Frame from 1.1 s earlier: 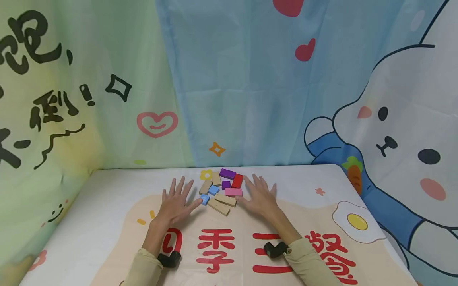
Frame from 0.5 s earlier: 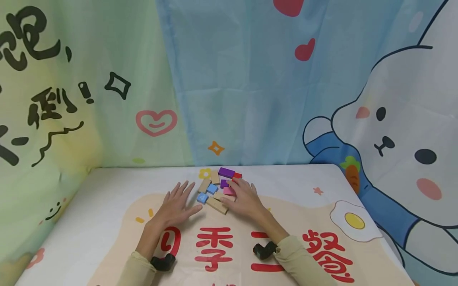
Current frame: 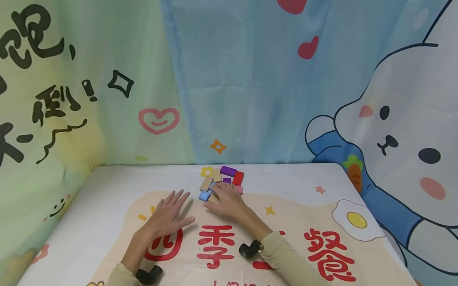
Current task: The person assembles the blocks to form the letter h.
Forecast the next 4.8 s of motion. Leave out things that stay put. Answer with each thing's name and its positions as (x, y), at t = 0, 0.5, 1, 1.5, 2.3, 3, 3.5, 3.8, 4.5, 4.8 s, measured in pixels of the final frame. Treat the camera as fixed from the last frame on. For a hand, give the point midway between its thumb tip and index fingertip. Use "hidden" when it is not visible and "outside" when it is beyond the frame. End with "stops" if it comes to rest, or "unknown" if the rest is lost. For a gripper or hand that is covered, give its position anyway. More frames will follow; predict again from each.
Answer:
light blue cube block: (205, 195) (203, 196) (200, 200) (192, 226) (186, 251) stops
left hand: (200, 204) (193, 217) (190, 229) (187, 232) (188, 241) (193, 249) stops
right hand: (214, 193) (210, 195) (207, 198) (200, 225) (194, 250) (221, 217) (236, 187) (239, 188) stops

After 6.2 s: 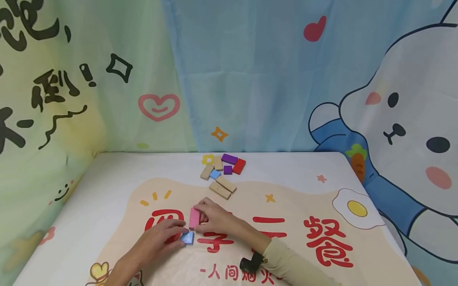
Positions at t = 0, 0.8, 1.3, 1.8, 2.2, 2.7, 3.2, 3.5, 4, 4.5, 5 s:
left hand: (194, 235) (193, 234) (194, 231) (195, 229) (197, 224) stops
right hand: (201, 216) (197, 218) (197, 218) (197, 218) (197, 217) (224, 182) (236, 170) (243, 165) stops

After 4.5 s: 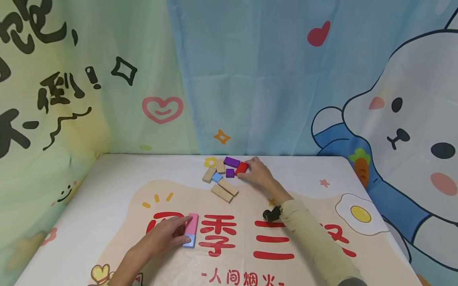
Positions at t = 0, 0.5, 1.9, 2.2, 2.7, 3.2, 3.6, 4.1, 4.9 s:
red rectangular block: (242, 168) (242, 169) (196, 203) stops
right hand: (246, 169) (246, 168) (203, 201) (203, 202) (203, 202) (203, 202) (209, 190) (225, 181) (225, 181)

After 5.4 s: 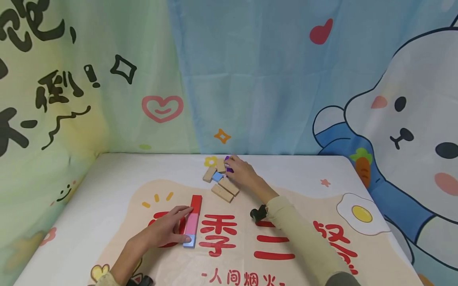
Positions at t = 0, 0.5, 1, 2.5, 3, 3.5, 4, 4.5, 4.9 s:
short plain wooden block: (220, 165) (220, 166) (213, 168) (209, 202) (212, 200) (212, 193) (202, 184) (198, 187) (198, 187)
right hand: (230, 167) (225, 166) (217, 168) (212, 201) (214, 200) (214, 193) (208, 184) (204, 186) (205, 188)

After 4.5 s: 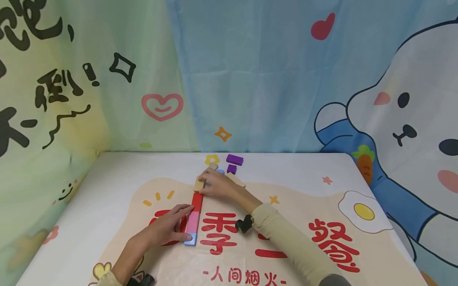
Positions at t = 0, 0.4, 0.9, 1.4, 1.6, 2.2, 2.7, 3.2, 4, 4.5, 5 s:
short plain wooden block: (213, 167) (213, 167) (213, 167) (213, 167) (213, 167) (211, 171) (213, 168) (204, 166) (202, 170) stops
right hand: (205, 185) (206, 186) (207, 187) (218, 173) (223, 172) (217, 172) (220, 167) (211, 165) (210, 170) (211, 165) (243, 158)

